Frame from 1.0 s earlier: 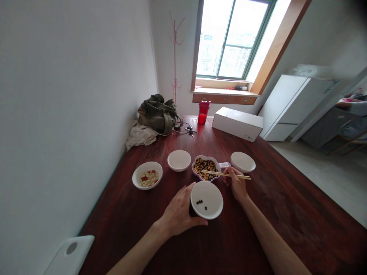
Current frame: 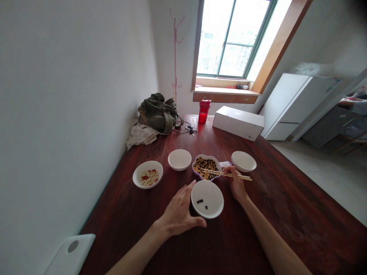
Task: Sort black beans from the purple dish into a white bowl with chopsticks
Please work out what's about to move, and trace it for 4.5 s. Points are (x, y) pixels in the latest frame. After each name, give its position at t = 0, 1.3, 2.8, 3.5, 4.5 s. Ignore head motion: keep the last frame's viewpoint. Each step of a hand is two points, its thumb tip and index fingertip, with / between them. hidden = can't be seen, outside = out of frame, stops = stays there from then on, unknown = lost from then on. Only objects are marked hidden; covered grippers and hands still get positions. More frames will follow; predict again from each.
wooden chopsticks: (227, 175) (222, 184) (228, 182) (233, 174) (228, 174)
empty white bowl: (179, 160) (179, 161) (185, 178) (185, 177) (183, 174)
left hand: (207, 225)/(197, 182) (179, 183)/(184, 175) (182, 185)/(177, 192) (188, 189)/(186, 191) (206, 216)/(198, 190)
right hand: (232, 167)/(226, 176) (236, 177)/(217, 183) (239, 176)/(222, 182) (240, 167)/(227, 173) (237, 167)/(223, 173)

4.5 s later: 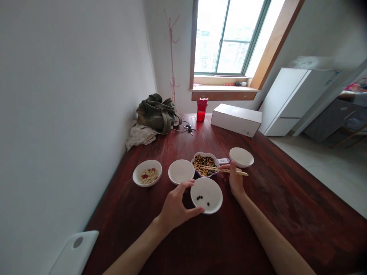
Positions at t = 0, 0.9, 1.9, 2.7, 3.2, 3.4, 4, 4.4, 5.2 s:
left hand: (203, 210)/(195, 186) (206, 219)/(196, 177) stops
right hand: (234, 162)/(220, 170) (236, 161)/(224, 168) (239, 160)/(229, 175) (237, 163)/(225, 174) (239, 164)/(225, 174) (235, 164)/(222, 174) (231, 164)/(221, 173) (227, 166)/(220, 174) (226, 167)/(218, 173)

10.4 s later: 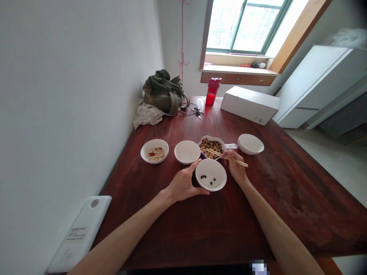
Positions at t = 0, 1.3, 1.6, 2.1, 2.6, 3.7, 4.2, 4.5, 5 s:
wooden chopsticks: (227, 157) (235, 155) (237, 156) (240, 167) (219, 168) (255, 162) (245, 155) (241, 156) (241, 156)
white bowl with black beans: (210, 176) (211, 177) (217, 193) (219, 204) (220, 208) (217, 183) (216, 179) (216, 178) (215, 176)
left hand: (210, 197)/(202, 158) (210, 199)/(203, 161) (209, 215)/(212, 172) (208, 225)/(213, 182) (208, 227)/(213, 186) (211, 200)/(205, 167) (210, 193)/(203, 164) (209, 192)/(202, 163) (208, 189)/(202, 161)
right hand: (229, 151)/(222, 158) (247, 147)/(237, 155) (251, 148)/(238, 155) (227, 164)/(222, 162) (207, 169)/(201, 164) (261, 162)/(243, 161) (254, 146)/(242, 155) (252, 146)/(240, 155) (251, 146)/(240, 156)

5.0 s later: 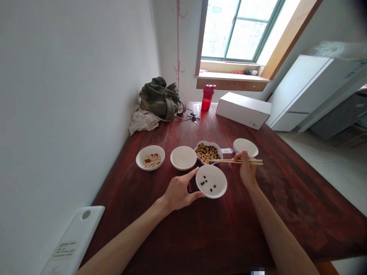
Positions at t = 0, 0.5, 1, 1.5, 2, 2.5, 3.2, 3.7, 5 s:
wooden chopsticks: (237, 161) (239, 159) (238, 160) (229, 159) (227, 159) (227, 159) (231, 159) (232, 158) (226, 161)
right hand: (245, 151)/(236, 161) (254, 150)/(242, 160) (257, 149)/(246, 161) (238, 152)/(229, 158) (237, 152)/(227, 158) (237, 152)/(228, 158) (243, 151)/(237, 160) (243, 151)/(235, 157) (231, 154)/(224, 160)

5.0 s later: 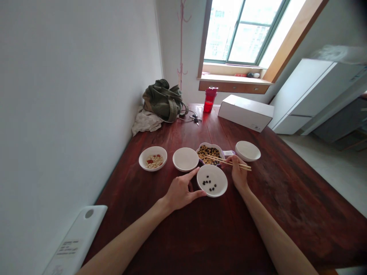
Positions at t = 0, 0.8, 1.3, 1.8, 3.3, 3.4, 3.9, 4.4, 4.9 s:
right hand: (234, 156)/(226, 162) (232, 157)/(226, 163) (241, 154)/(232, 160) (249, 153)/(242, 163) (228, 160)/(222, 164) (228, 160)/(222, 164) (224, 162)/(220, 165) (225, 162)/(220, 165) (238, 159)/(228, 163)

